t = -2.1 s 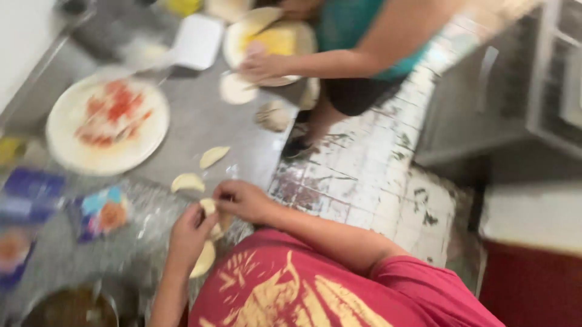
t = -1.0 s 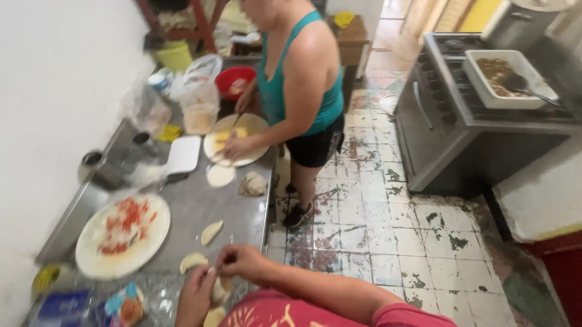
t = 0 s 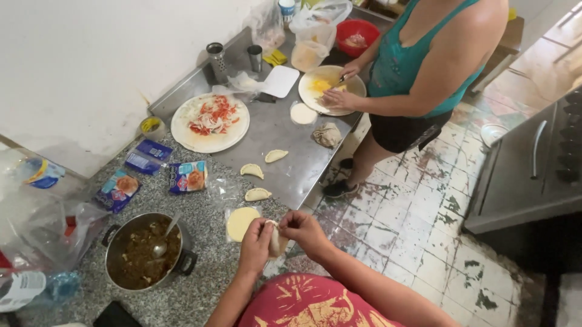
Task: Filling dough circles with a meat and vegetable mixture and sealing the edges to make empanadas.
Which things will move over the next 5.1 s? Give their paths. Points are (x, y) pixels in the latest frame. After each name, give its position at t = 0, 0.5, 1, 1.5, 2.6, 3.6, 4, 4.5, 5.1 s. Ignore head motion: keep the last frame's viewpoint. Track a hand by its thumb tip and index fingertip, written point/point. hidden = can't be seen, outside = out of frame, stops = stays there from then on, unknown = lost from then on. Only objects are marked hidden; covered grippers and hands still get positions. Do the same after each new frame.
crimped empanada: (274, 239) (370, 236) (398, 234) (389, 227) (374, 227) (263, 245) (271, 228) (330, 200) (353, 191)
left hand: (270, 224)/(273, 226) (370, 233)/(362, 223) (405, 238)/(384, 218) (382, 234)/(369, 215) (390, 234)/(360, 216) (278, 247)/(256, 237) (285, 234)/(268, 226) (340, 213)/(321, 198) (363, 203)/(338, 190)
right hand: (280, 231)/(281, 228) (373, 237)/(377, 231) (400, 239)/(405, 235) (401, 236)/(408, 231) (386, 233)/(384, 227) (277, 245)/(276, 232) (288, 232)/(288, 225) (340, 209)/(342, 204) (364, 204)/(366, 200)

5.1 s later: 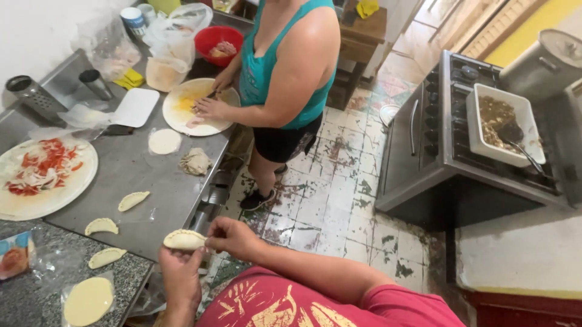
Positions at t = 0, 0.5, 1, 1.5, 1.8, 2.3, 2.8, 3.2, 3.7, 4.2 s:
crimped empanada: (185, 240) (149, 262) (98, 297) (150, 211) (153, 207) stops
round dough disc: (88, 302) (88, 302) (88, 302) (88, 302) (88, 302) (92, 289) (64, 296) (57, 299) (66, 292) (75, 273)
left hand: (203, 249)/(178, 238) (176, 259)/(151, 254) (97, 299)/(89, 286) (127, 293)/(99, 286) (144, 302)/(126, 292) (91, 297)/(88, 293) (47, 306)/(46, 297) (41, 315)/(36, 309) (50, 301)/(57, 292) (66, 276)/(75, 275)
right hand: (210, 246)/(211, 242) (180, 273)/(174, 264) (117, 300)/(112, 269) (154, 213)/(155, 204) (162, 209)/(157, 199) (140, 287)/(121, 284) (88, 296)/(85, 273) (79, 291)/(76, 278) (90, 269)/(89, 256) (97, 253)/(89, 241)

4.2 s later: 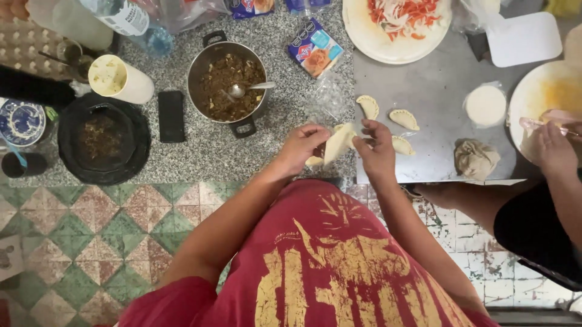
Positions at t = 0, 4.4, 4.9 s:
round dough disc: (337, 143) (409, 111) (359, 138)
left hand: (328, 132)/(329, 135) (372, 100)/(376, 93) (342, 108)/(345, 103)
right hand: (353, 140)/(360, 125) (461, 133)/(460, 103) (394, 134)/(380, 108)

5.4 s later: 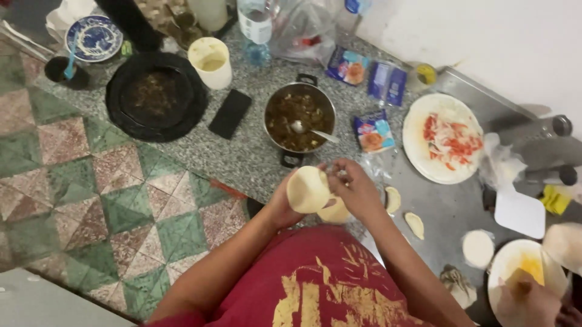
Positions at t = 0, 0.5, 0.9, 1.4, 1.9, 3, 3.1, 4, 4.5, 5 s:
round dough disc: (307, 190) (253, 145) (258, 136) (257, 133) (257, 133) (267, 120) (267, 120) (296, 112) (291, 108) (286, 110)
metal spoon: (313, 132) (309, 129) (303, 108) (295, 127) hidden (312, 135) (314, 134) (303, 107) (305, 106) (317, 120)
left hand: (296, 167)/(321, 163) (240, 129)/(260, 128) (248, 117)/(265, 119) (244, 116)/(263, 119) (244, 115)/(264, 119) (256, 101)/(274, 103) (256, 100)/(274, 102) (281, 93)/(300, 93) (278, 89)/(298, 86) (271, 91)/(293, 89)
right hand: (331, 179)/(334, 163) (323, 138)/(323, 134) (305, 129)/(305, 129) (302, 138)/(301, 139) (291, 142)/(292, 144) (323, 146)/(321, 142) (325, 145)/(322, 141) (310, 138)/(311, 121) (312, 135)/(312, 120) (323, 142)/(325, 132)

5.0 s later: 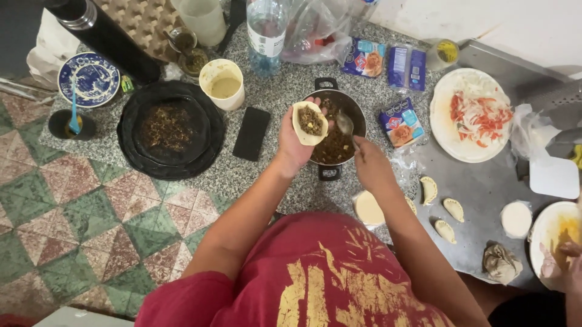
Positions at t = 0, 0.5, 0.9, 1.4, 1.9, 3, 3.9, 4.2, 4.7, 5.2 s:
round dough disc: (309, 123) (326, 141) (342, 149) (349, 156) (354, 158) (344, 165) (353, 168) stops
metal spoon: (349, 132) (342, 135) (336, 138) (329, 141) (329, 141) (329, 141) hidden hidden hidden hidden
left hand: (292, 107)/(311, 98) (310, 116)/(340, 114) (329, 137)/(335, 133) (342, 152)/(350, 143) (350, 162)/(357, 151) (336, 158)/(348, 154) (352, 161)/(357, 157) (358, 163)/(361, 153) (352, 153)/(353, 150) (354, 160)/(350, 158)
right hand: (356, 151)/(355, 139) (349, 132)/(344, 132) (361, 144)/(357, 146) (345, 152)/(351, 150) (345, 153)/(348, 152) (362, 163)/(357, 156) (358, 166)/(358, 159) (358, 165)/(356, 167) (365, 160)/(361, 166) (358, 159)/(356, 164)

